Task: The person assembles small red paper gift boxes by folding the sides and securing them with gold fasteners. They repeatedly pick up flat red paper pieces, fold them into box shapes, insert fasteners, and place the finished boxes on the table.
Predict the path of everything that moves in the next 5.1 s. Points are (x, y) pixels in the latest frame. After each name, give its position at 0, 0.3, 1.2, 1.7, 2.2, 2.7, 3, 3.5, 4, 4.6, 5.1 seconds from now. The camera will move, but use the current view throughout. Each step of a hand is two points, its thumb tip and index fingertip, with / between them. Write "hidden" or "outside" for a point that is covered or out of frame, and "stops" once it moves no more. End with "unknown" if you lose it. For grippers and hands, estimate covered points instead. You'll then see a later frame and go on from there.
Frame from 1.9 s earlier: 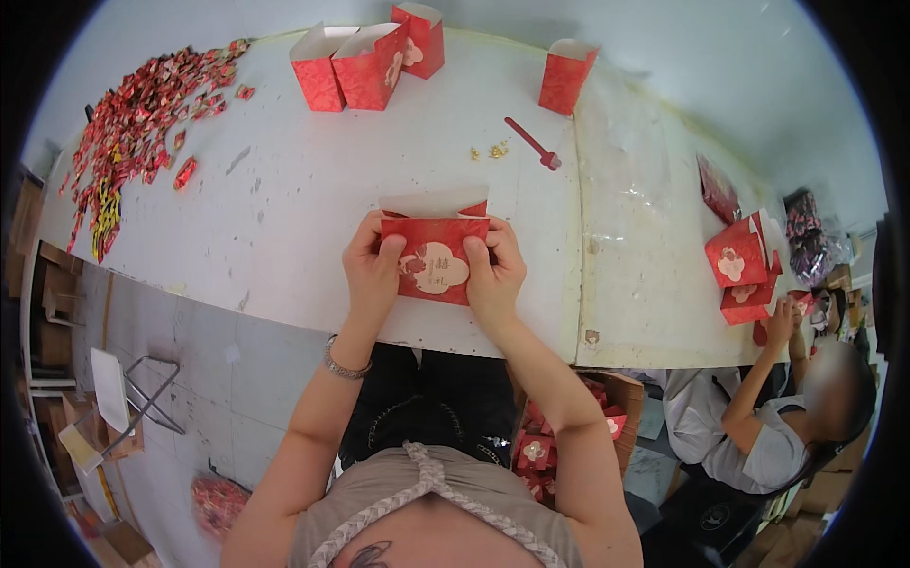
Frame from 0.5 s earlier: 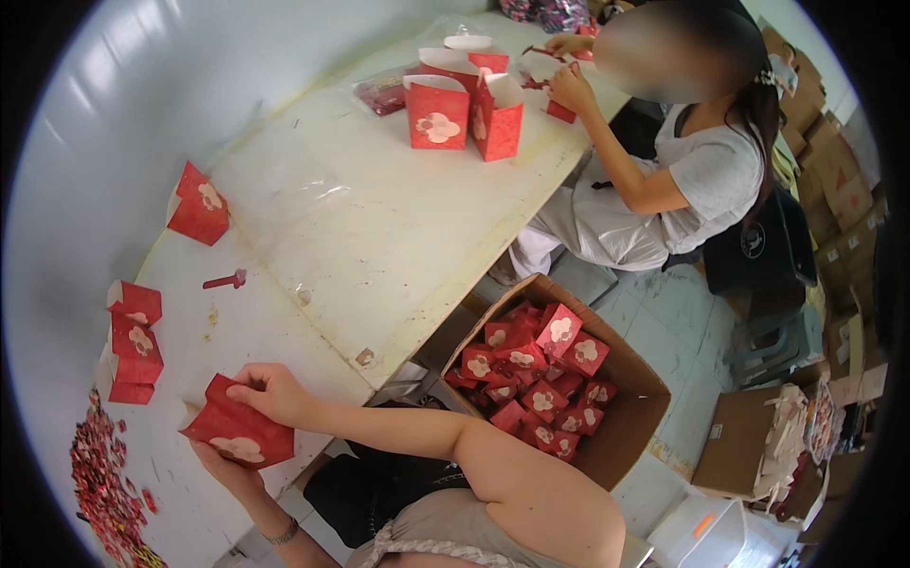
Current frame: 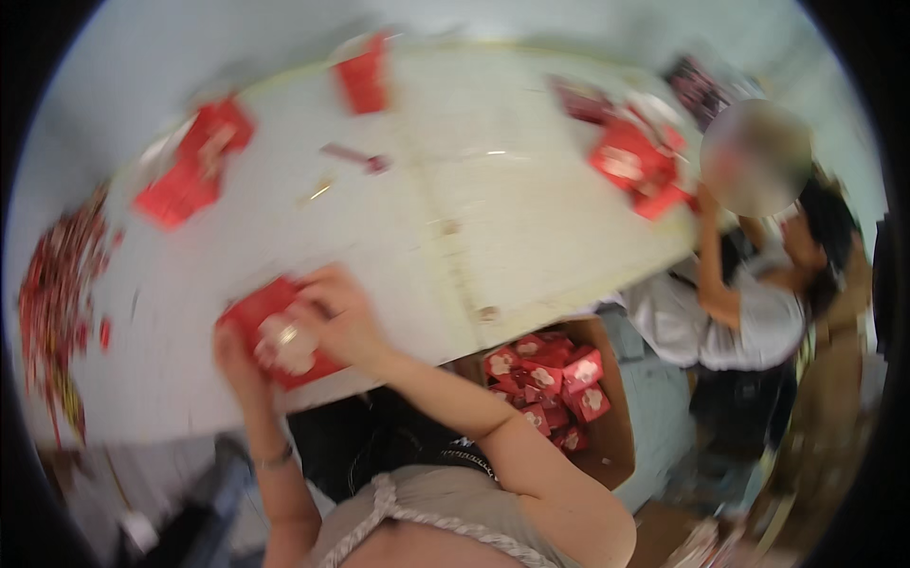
red paper gift box with flower label: (282, 335) (293, 336) (302, 332) (308, 347) (305, 357) (295, 357) (277, 291) (257, 300) (267, 305) (261, 314) (262, 317)
dark red handle strap: (355, 158) (355, 158) (355, 158) (355, 158) (355, 158) (355, 158) (355, 158) (378, 148) (265, 228) (225, 277) (249, 282)
left hand: (231, 321)/(246, 309) (248, 316)/(259, 317) (256, 306)/(244, 292) (275, 308)/(269, 290) (278, 313)/(274, 311) (251, 326)/(256, 330) (264, 301)/(252, 275) (223, 288)/(212, 279) (235, 274)/(231, 265) (232, 285)/(229, 287) (230, 293)/(231, 288)
right hand: (299, 312)/(307, 301) (315, 301)/(308, 275) (312, 293)/(317, 279) (316, 286)/(304, 281) (304, 306)/(290, 301) (308, 315)/(293, 319) (310, 298)/(295, 272) (393, 162)/(395, 160) (275, 246)/(274, 235) (325, 200)/(328, 197) (268, 299)/(256, 294)

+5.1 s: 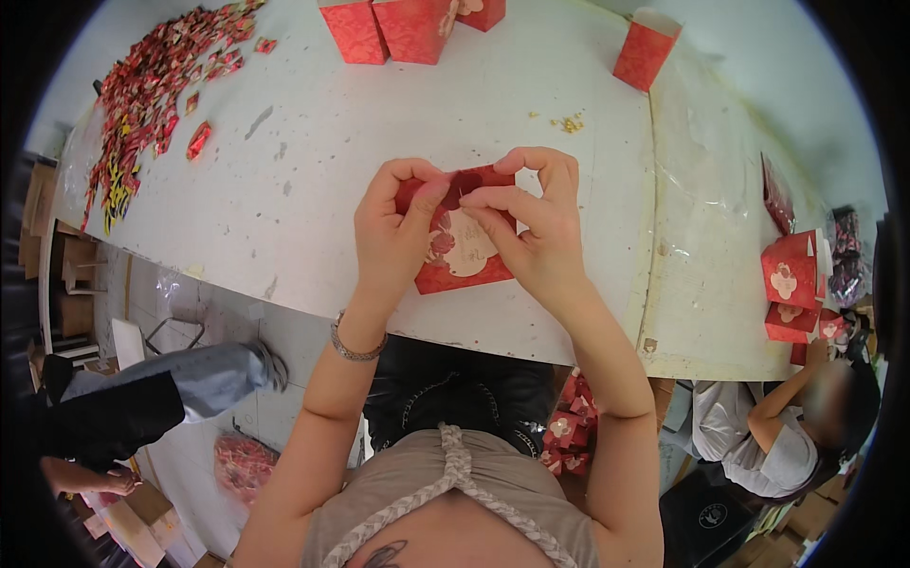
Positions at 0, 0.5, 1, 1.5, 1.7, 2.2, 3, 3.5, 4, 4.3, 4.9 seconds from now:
red paper gift box with flower label: (464, 231) (461, 239) (456, 244) (470, 251) (458, 253) (455, 240) (448, 235) (454, 236) (451, 236) (435, 259) (680, 457)
dark red handle strap: (466, 182) (456, 220) (465, 232) (489, 153) (478, 180) (472, 194) (455, 229) (461, 232) (461, 240) (441, 237) hidden
small gold fastener: (461, 195) (463, 203) (465, 212) (467, 222) (455, 228) hidden hidden hidden hidden hidden hidden
left hand: (434, 181)/(434, 175) (435, 194)/(437, 193) (442, 216)/(441, 210) (447, 185)/(469, 163) (429, 163)/(469, 154) (421, 207)/(428, 195) (431, 256)/(437, 223) (434, 253)/(444, 242) (434, 241)/(442, 234) (406, 227)/(393, 202) (630, 301)/(658, 245)
right hand: (480, 214)/(478, 203) (472, 226)/(470, 212) (473, 230)/(476, 221) (473, 229)/(488, 203) (468, 235)/(485, 212) (470, 249)/(491, 240) (462, 263)/(473, 240) (469, 257)/(474, 223) (466, 254)/(466, 227) (456, 235)/(445, 219) (700, 367)/(699, 349)

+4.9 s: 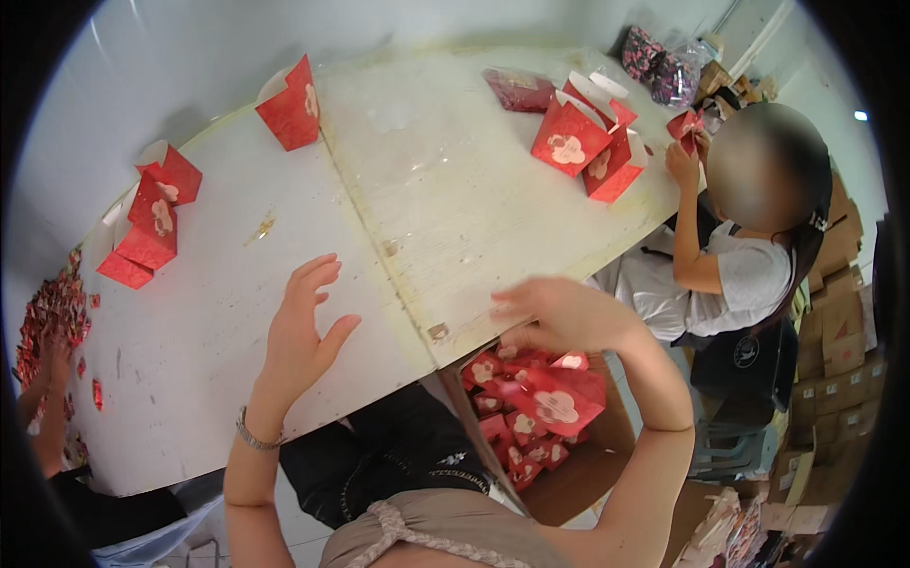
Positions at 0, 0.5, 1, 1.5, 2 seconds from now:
clear bag of red straps and fasteners: (519, 89) (518, 69) (298, 311) (248, 424) (255, 431)
left hand: (357, 326)/(337, 269) (392, 308)/(380, 268) (266, 333)/(252, 295) (289, 463)/(275, 447) (287, 473)/(285, 458)
right hand: (496, 313)/(485, 299) (526, 64)/(528, 71) (404, 356)/(389, 346) (317, 438)/(289, 435) (324, 441)/(311, 437)

